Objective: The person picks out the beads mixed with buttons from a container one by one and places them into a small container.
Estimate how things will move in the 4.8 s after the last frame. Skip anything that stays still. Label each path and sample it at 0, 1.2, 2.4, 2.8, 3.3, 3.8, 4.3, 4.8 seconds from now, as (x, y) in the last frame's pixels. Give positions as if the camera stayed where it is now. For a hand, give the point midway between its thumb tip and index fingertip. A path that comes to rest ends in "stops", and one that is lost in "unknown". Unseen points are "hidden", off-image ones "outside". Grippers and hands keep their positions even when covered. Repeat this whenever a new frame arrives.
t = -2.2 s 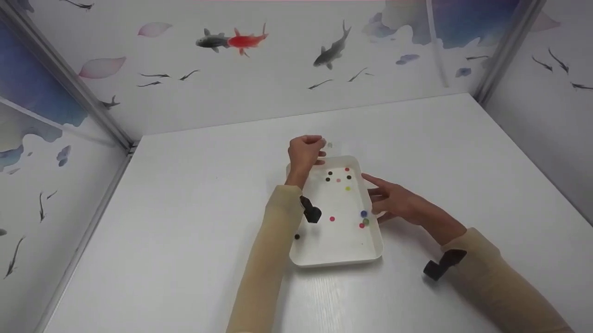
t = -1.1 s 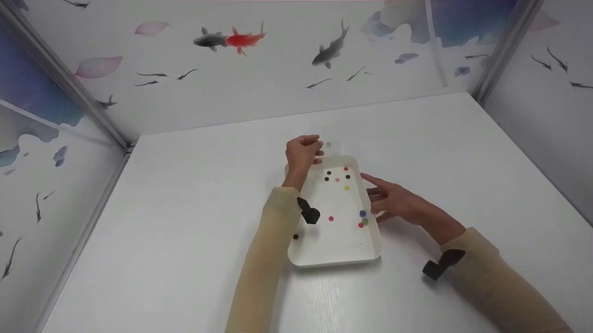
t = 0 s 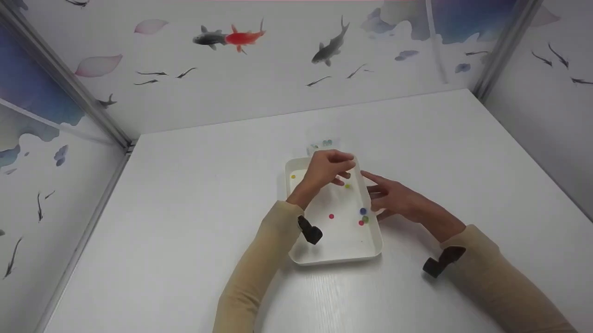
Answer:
left hand: (358, 162) (360, 187) (366, 205) (367, 206) (366, 203) (367, 200) (368, 194) (365, 183)

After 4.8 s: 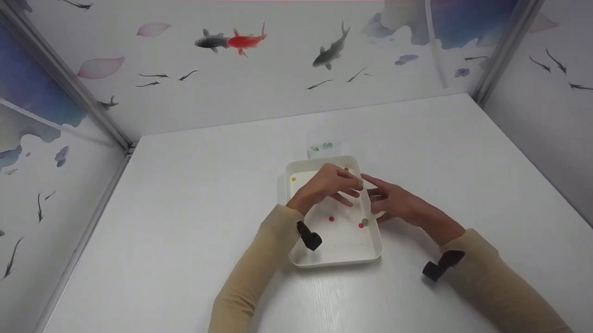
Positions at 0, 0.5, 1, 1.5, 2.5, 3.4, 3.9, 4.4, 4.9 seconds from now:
left hand: (365, 186) (356, 168) (343, 157) (331, 144) (323, 144) (328, 147) (344, 160) (353, 174) (360, 193)

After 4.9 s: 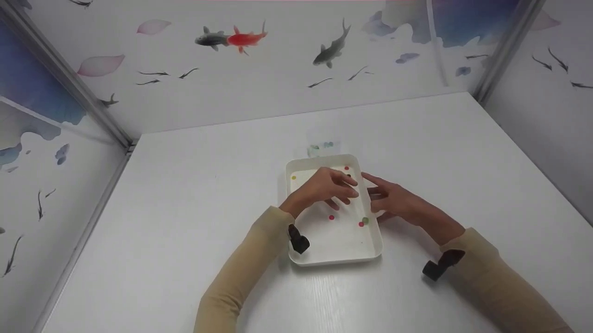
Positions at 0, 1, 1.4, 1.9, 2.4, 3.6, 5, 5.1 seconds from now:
green glass bead: (365, 220) (365, 220) (365, 220) (365, 220) hidden hidden (351, 174) (349, 172)
left hand: (361, 192) (365, 209) (368, 211) (369, 215) (369, 221) (367, 214) (355, 177) (354, 174)

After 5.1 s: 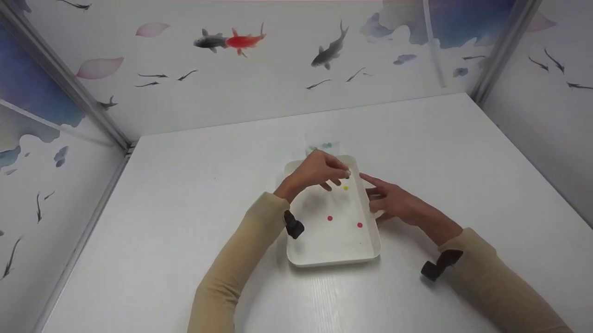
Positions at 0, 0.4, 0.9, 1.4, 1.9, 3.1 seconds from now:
green glass bead: (347, 173) (338, 156) (326, 144) (323, 141) (320, 140) hidden
left hand: (353, 174) (343, 159) (331, 145) (328, 142) (324, 142) (321, 145)

